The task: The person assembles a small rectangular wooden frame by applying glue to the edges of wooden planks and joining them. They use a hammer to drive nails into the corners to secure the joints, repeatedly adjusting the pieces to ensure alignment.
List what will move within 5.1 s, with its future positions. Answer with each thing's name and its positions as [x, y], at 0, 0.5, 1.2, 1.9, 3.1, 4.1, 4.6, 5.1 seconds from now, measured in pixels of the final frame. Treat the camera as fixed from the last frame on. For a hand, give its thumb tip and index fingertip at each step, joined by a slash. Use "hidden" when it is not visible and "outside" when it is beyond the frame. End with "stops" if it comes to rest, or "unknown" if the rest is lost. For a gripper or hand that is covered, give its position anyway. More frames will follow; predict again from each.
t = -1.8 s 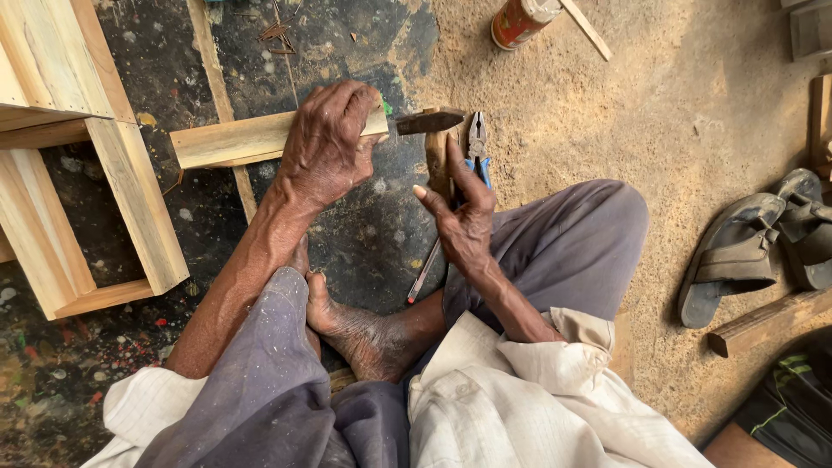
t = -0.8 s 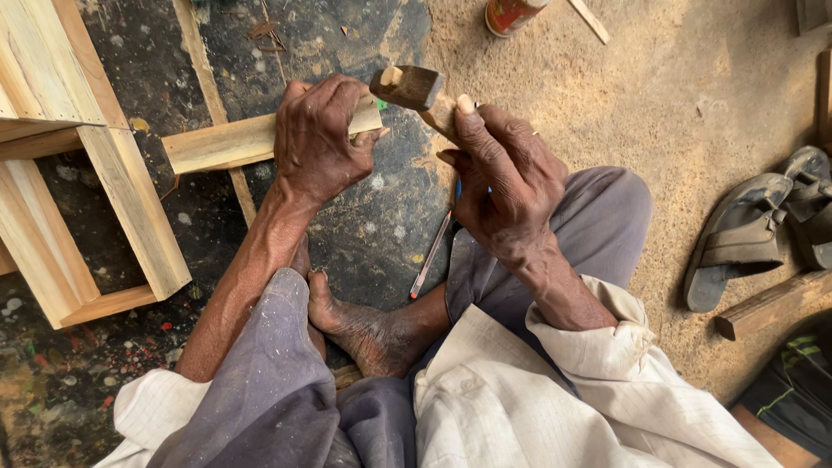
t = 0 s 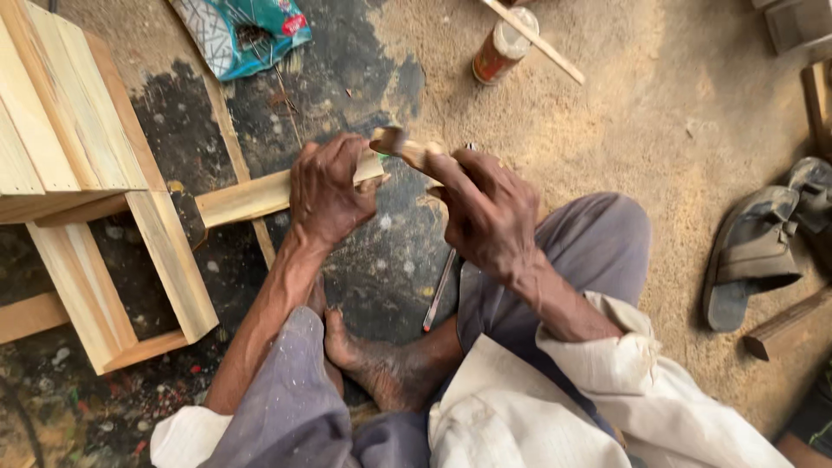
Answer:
hammer with wooden handle: [410, 151] [399, 155] [402, 158] [402, 154] [481, 193] stops
small rectangular wooden frame: [283, 190] [276, 192] [280, 191] [283, 189] [320, 212] [325, 201] [325, 198] [349, 191]
left hand: [375, 171]/[366, 152] [369, 177]/[359, 152] [369, 176]/[360, 147] [376, 175]/[360, 118] [296, 257]/[246, 238] [298, 246]/[254, 210] [295, 242]/[251, 213] [265, 175]/[280, 199]
right hand: [431, 189]/[430, 154] [431, 197]/[416, 164] [427, 195]/[415, 159] [428, 189]/[417, 151] [402, 190]/[397, 161] [405, 174]/[401, 158] [404, 160]/[400, 149] [421, 127]/[405, 134]

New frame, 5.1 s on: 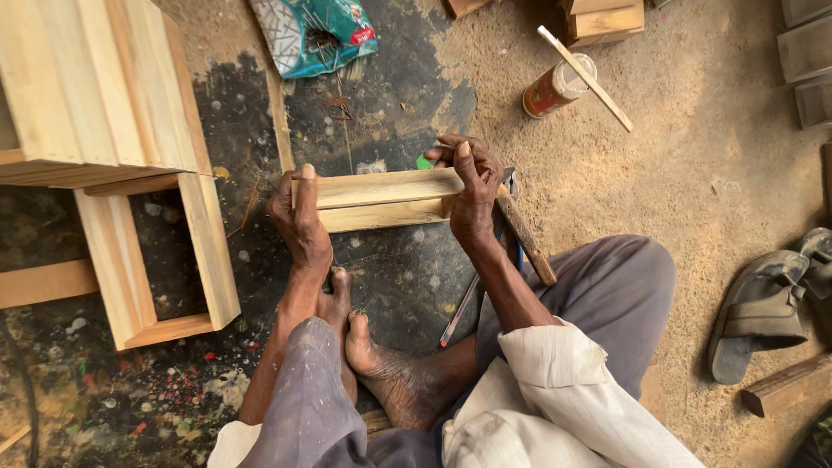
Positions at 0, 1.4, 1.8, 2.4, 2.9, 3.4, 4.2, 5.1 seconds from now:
hammer with wooden handle: [517, 224] [517, 224] [517, 224] [505, 202] [482, 182] [462, 139] [446, 144] [354, 162]
small rectangular wooden frame: [381, 199] [386, 229] [371, 190] [370, 196] [368, 194] [368, 194] [378, 194] [397, 191]
left hand: [302, 172]/[309, 197] [321, 248]/[306, 214] [333, 238]/[295, 193] [399, 206]/[368, 152] [386, 206]/[363, 154] [388, 205]/[364, 154] [405, 199]/[377, 151] [414, 206]/[400, 171]
right hand: [463, 148]/[442, 152] [468, 215]/[463, 183] [447, 212]/[454, 171] [501, 227]/[521, 195] [473, 207]/[488, 185] [475, 166]/[471, 137] [463, 174]/[457, 150] [387, 196]/[360, 161]

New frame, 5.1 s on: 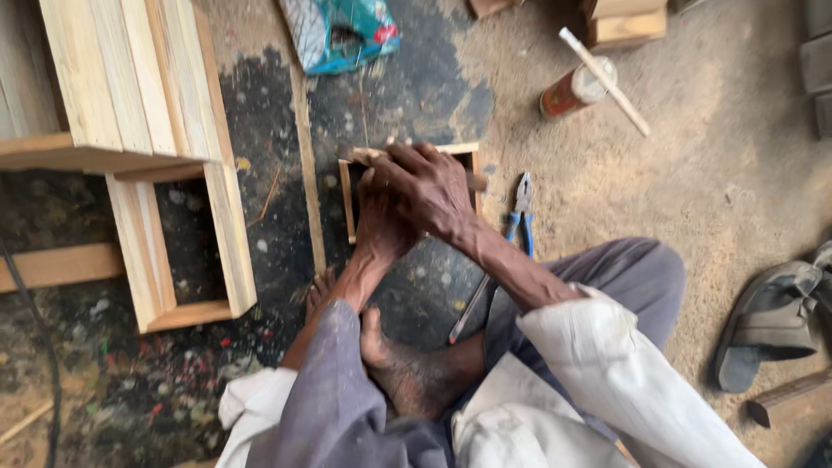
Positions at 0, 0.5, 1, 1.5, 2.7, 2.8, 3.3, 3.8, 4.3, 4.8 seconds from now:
hammer with wooden handle: [373, 159] [526, 228] [494, 224] [496, 212] [490, 179] [492, 180] [497, 189] [500, 191] [491, 184] [504, 180]
small rectangular wooden frame: [411, 189] [407, 192] [395, 187] [395, 185] [378, 201] [381, 202] [373, 212] [373, 212] [373, 212] [364, 207]
left hand: [426, 204]/[413, 168] [435, 200]/[415, 146] [406, 196]/[389, 148] [406, 189]/[388, 141] [313, 193]/[311, 177] [313, 198]/[313, 180] [307, 92]/[323, 86] [342, 96]/[349, 92] [324, 99]/[336, 101] [425, 184]/[435, 178]
right hand: [401, 193]/[376, 158] [539, 261]/[551, 224] [510, 256]/[512, 239] [512, 244]/[510, 222] [471, 193]/[497, 154] [472, 193]/[499, 154] [485, 207]/[509, 173] [487, 214]/[512, 179] [474, 202]/[498, 168] [489, 201]/[513, 162]

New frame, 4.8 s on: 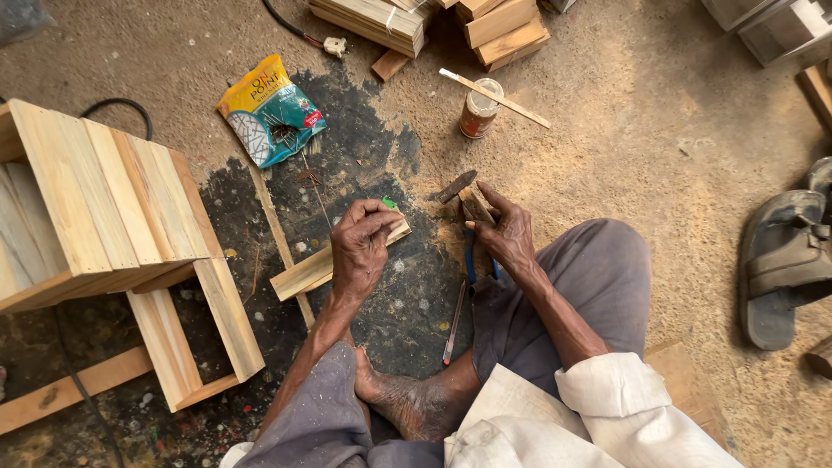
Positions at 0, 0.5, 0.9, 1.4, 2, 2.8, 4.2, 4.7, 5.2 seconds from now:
hammer with wooden handle: [471, 200] [472, 206] [456, 221] [434, 224] [436, 222] [419, 232] [427, 230] [456, 222] [449, 219]
small rectangular wooden frame: [330, 261] [335, 259] [336, 262] [337, 261] [336, 262] [330, 265] [334, 263] [345, 258] [348, 257]
left hand: [396, 226]/[401, 218] [396, 217]/[393, 202] [403, 223]/[393, 205] [404, 222]/[397, 209] [403, 223]/[400, 210] [395, 236]/[389, 209] [399, 227]/[394, 205] [408, 228]/[397, 191] [409, 223]/[403, 188]
right hand: [471, 222]/[482, 180] [476, 242]/[490, 191] [484, 249]/[476, 213] [471, 249]/[456, 223] [474, 249]/[458, 223] [450, 261]/[442, 236] [462, 251]/[452, 232] [472, 243]/[466, 221] [474, 238]/[464, 221]

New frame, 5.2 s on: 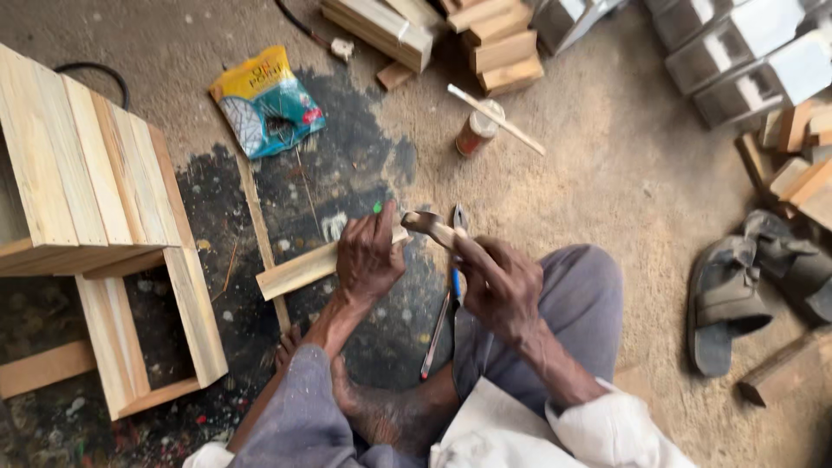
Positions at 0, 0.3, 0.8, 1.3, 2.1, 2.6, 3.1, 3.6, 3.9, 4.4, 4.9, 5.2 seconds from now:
hammer with wooden handle: [438, 231] [443, 232] [430, 233] [432, 234] [462, 221] [447, 226] [443, 226] [449, 231] [453, 233] [450, 234] [442, 228] [442, 227]
small rectangular wooden frame: [328, 261] [327, 260] [328, 264] [328, 263] [333, 254] [331, 249] [305, 242] [310, 259] [310, 259] [310, 259] [310, 259] [292, 268]
left hand: [389, 234]/[387, 199] [388, 232]/[386, 198] [388, 238]/[389, 200] [396, 232]/[391, 197] [379, 279]/[366, 259] [296, 276]/[302, 264] [299, 238]/[303, 226] [291, 224]/[302, 214] [252, 174]/[278, 167] [263, 183]/[267, 174] [323, 236]/[336, 235] [350, 226]/[356, 215]
right hand: [459, 253]/[454, 235] [462, 257]/[457, 239] [458, 259]/[447, 237] [458, 257]/[448, 236] [467, 245]/[486, 200] [444, 246]/[462, 210] [437, 249]/[455, 213] [446, 255]/[463, 219] [451, 260]/[467, 225] [446, 260]/[463, 224] [438, 253]/[454, 219] [441, 251]/[456, 217]

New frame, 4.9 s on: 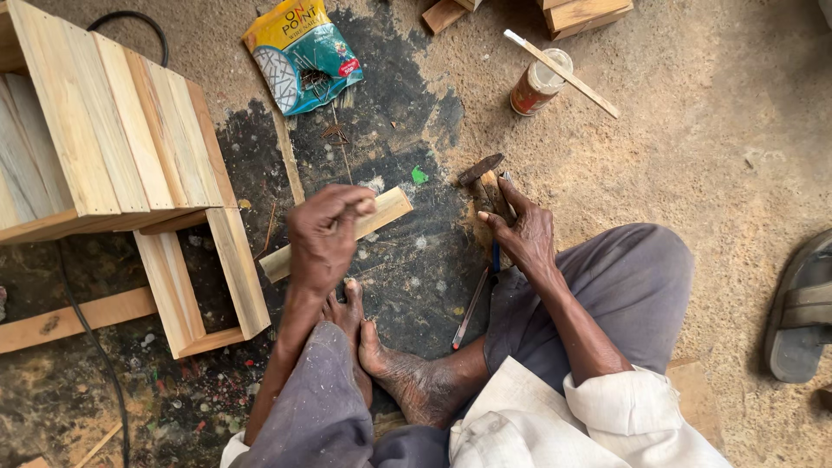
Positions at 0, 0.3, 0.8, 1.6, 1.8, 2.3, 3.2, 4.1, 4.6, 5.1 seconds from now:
hammer with wooden handle: [490, 189] [490, 187] [474, 190] [452, 189] [445, 192] [452, 195] [427, 194] stops
small rectangular wooden frame: [359, 222] [323, 239] stops
left hand: [362, 197]/[374, 197] [390, 187]/[396, 176] [400, 189]/[392, 172] [402, 187]/[393, 171] [401, 188]/[391, 171] [422, 212]/[404, 174] [415, 204]/[402, 183] [411, 208]/[395, 183] [406, 203]/[389, 192] [411, 205]/[400, 182]
right hand: [483, 215]/[504, 179] [487, 213]/[507, 177] [492, 220]/[512, 172] [464, 223]/[465, 195] [465, 224]/[460, 200] [482, 225]/[475, 201] [465, 228]/[456, 202] [456, 230]/[449, 202] [450, 234]/[441, 205] [459, 227]/[450, 206]

